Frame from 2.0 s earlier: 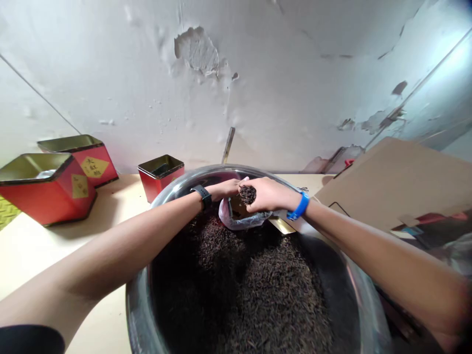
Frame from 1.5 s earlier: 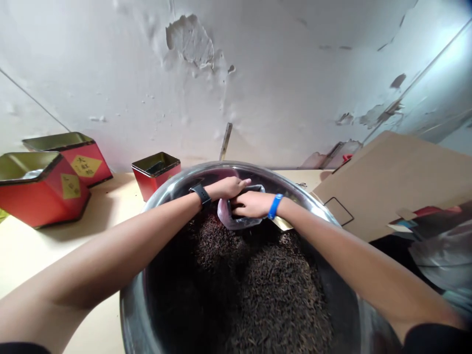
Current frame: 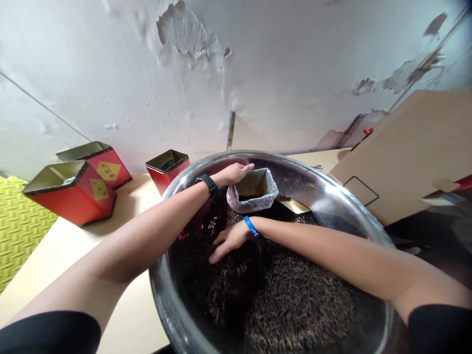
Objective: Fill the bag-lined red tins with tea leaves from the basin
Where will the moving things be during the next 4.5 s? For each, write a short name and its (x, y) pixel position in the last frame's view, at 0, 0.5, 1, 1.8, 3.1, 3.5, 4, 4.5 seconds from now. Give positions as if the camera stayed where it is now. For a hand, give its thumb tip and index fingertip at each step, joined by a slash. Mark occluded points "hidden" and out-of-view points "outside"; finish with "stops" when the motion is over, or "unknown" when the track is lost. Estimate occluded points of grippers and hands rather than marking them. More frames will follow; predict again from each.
handful of dark tea leaves: hidden (245, 258) (248, 257) (253, 254) hidden hidden (242, 226) hidden
left hand: (255, 165)/(247, 176) (255, 166)/(249, 177) (245, 163)/(247, 173) (248, 172)/(252, 170) (256, 169)/(253, 172) (255, 170)/(253, 173) (249, 164)/(251, 174) (243, 161)/(246, 173)
right hand: (211, 267)/(212, 267) (251, 277)/(235, 254) (251, 183)/(244, 182) (261, 276)/(241, 258) (239, 239)/(233, 219) (267, 319)/(225, 273) (242, 237)/(229, 219) (244, 190)/(241, 190)

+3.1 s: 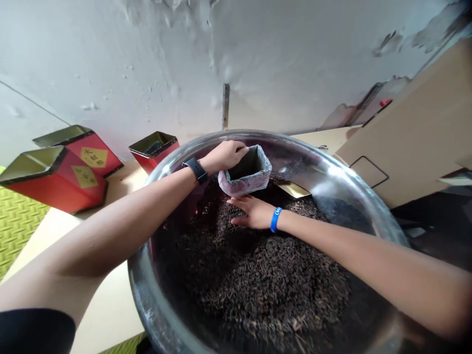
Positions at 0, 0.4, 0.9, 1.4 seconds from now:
left hand: (249, 149)/(247, 154) (247, 151)/(246, 155) (240, 144)/(244, 156) (234, 140)/(239, 154)
right hand: (231, 226)/(226, 205) (254, 308)/(215, 260) (229, 225)/(215, 206) (228, 173)/(228, 174)

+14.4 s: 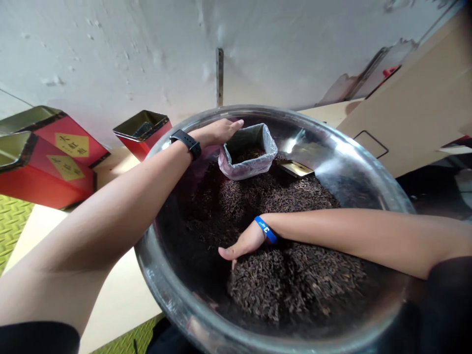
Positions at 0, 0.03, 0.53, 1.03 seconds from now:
handful of dark tea leaves: (256, 278) (256, 279) (246, 255) (245, 245)
right hand: (219, 251)/(217, 268) (220, 250)/(217, 270) (226, 227)/(245, 268) (228, 228)/(242, 264)

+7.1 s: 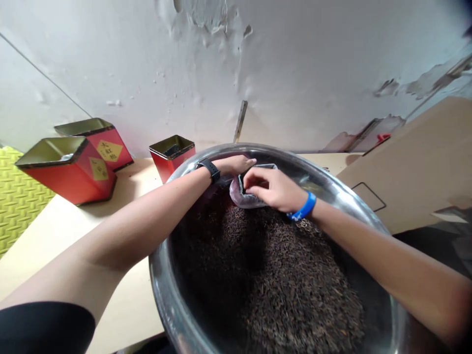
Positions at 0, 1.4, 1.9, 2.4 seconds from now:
red tin lined with a plastic bag: (248, 192) hidden (258, 186) hidden
right hand: (250, 192)/(246, 192) (240, 313)/(249, 314) (220, 259)/(214, 249) (241, 311)/(228, 277)

